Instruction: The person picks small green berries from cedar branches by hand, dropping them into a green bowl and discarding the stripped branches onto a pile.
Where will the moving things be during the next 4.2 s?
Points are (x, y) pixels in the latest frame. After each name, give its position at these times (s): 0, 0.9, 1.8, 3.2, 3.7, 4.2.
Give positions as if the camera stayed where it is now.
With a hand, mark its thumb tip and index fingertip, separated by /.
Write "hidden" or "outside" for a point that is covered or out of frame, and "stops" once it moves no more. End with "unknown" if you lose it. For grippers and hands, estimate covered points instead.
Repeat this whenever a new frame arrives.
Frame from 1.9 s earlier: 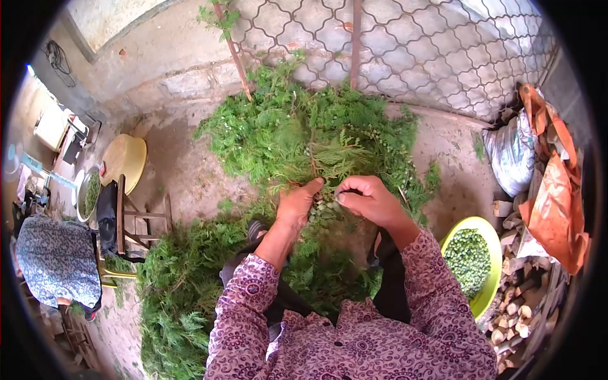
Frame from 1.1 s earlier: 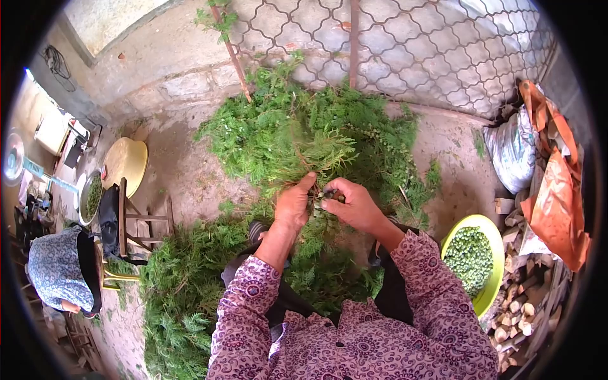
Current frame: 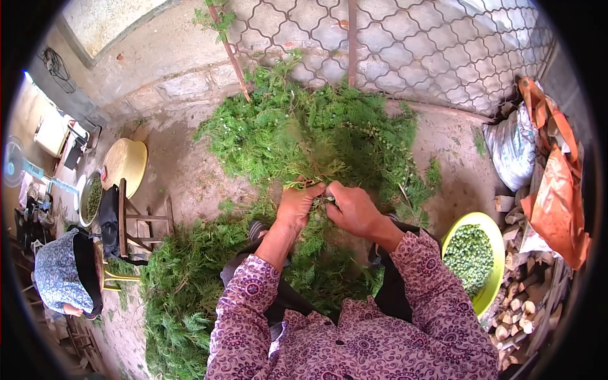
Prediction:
cedar branch with green berries: (310, 173) (304, 162) (308, 159) stops
left hand: (323, 184)/(320, 179) (312, 172)/(309, 172) (319, 179)/(313, 174) (310, 175)/(312, 177) (317, 178)/(319, 182) (319, 180)/(321, 184)
right hand: (331, 205)/(333, 195) (357, 181)/(355, 185) (336, 191)/(336, 194) (342, 189)/(341, 190) (331, 204)/(330, 196) (334, 204)/(334, 195)

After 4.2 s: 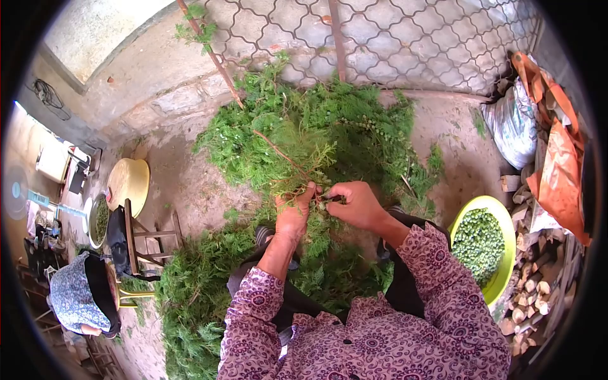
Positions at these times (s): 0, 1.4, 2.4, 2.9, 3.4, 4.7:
cedar branch with green berries: (302, 167) (291, 172) (299, 176) (298, 181) (288, 185) (287, 184)
left hand: (313, 184)/(316, 187) (306, 186)/(304, 184) (313, 192)/(300, 186) (318, 196)/(307, 188) (312, 203)/(305, 190) (305, 198)/(289, 187)
right hand: (330, 206)/(330, 197) (321, 204)/(325, 205) (489, 244)/(495, 235) (397, 209)/(400, 207) (314, 223)/(321, 215) (337, 229)/(337, 223)

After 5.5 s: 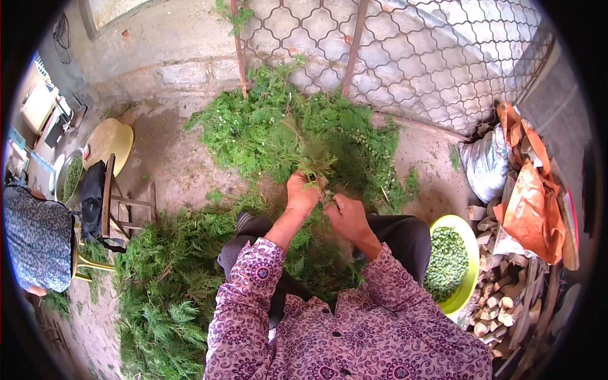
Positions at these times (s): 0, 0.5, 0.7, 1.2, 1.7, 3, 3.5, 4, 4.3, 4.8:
cedar branch with green berries: (308, 160) (304, 155) (315, 159) (334, 169) (339, 167) (343, 156) stops
left hand: (325, 178)/(321, 175) (306, 169)/(307, 161) (318, 165)/(316, 170) (330, 175)/(332, 178) (340, 172)/(336, 177) (343, 174)/(338, 170) (340, 174)/(335, 178) (334, 172)/(331, 176) (342, 180)/(338, 179) (340, 176)/(338, 189)
right hand: (329, 206)/(337, 207) (335, 230)/(338, 233) (393, 218)/(390, 212) (457, 243)/(457, 244) (372, 191)/(369, 185) (351, 175)/(348, 172) (354, 184)/(347, 169) (358, 166)/(354, 174) (360, 170)/(357, 174) (354, 172)/(353, 180)

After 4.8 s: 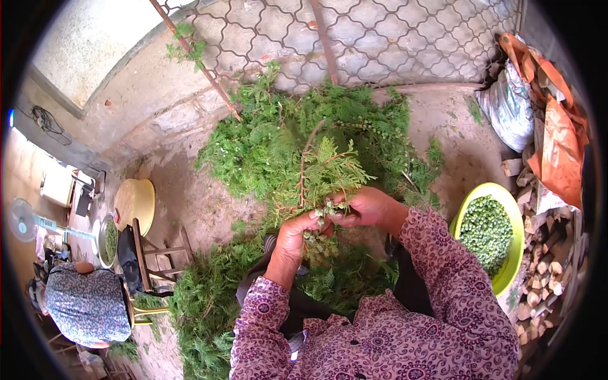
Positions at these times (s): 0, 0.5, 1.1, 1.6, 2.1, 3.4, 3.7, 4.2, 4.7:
cedar branch with green berries: (315, 188) (303, 185) (304, 182) (300, 184) (291, 188) (296, 189) stops
left hand: (316, 209)/(319, 221) (301, 205)/(302, 217) (305, 207)/(305, 219) (301, 204)/(301, 217) (293, 200)/(297, 200) (302, 202)/(303, 197) (310, 203)/(308, 195) (299, 206)/(310, 203) (303, 203)/(309, 203)
right hand: (331, 199)/(332, 210) (328, 193)/(323, 194) (330, 193)/(329, 198) (327, 186)/(326, 195) (346, 191)/(342, 198) (336, 194)/(334, 193) (320, 198)/(326, 206) (325, 196)/(319, 200) (317, 206)/(316, 210)

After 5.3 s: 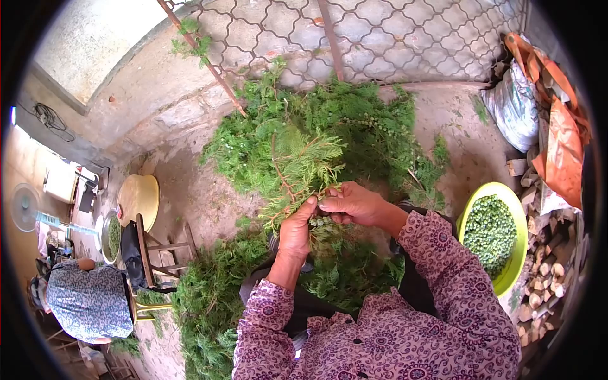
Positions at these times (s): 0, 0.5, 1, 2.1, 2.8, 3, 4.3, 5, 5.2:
cedar branch with green berries: (304, 184) (304, 185) (292, 190) (306, 187) (323, 186) (322, 185) (324, 183) stops
left hand: (310, 199)/(320, 199) (312, 198)/(323, 197) (296, 194)/(302, 193) (317, 188)/(325, 190) (335, 198)/(337, 198) (332, 199)/(336, 200) (326, 199)/(328, 198) (323, 204)/(322, 195) (329, 200)/(328, 196)
right hand: (323, 203)/(324, 209) (329, 196)/(324, 202) (490, 183)/(491, 172) (328, 212)/(326, 201) (344, 200)/(346, 193) (344, 202)/(344, 195) (344, 204)/(342, 203) (368, 190)/(361, 196) (373, 177)/(364, 181)

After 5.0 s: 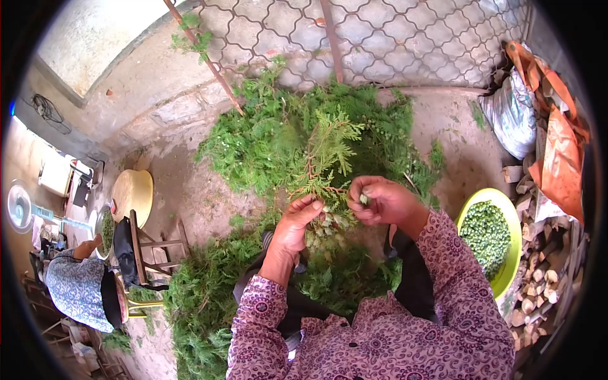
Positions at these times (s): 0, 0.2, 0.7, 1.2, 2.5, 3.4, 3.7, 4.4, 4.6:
left hand: (320, 205)/(318, 196) (325, 201)/(325, 198) (330, 205)/(331, 201) (326, 212)/(327, 210) (325, 217)/(327, 214) (327, 215)/(328, 216) (313, 209)/(316, 208) (323, 212)/(325, 208) (327, 211)/(329, 207)
right hand: (366, 192)/(359, 198) (371, 180)/(362, 183) (349, 193)/(347, 197) (340, 207)/(338, 212) (347, 205)/(344, 214) (340, 208)/(341, 213) (349, 200)/(340, 200) (346, 207)/(342, 203) (349, 204)/(346, 204)

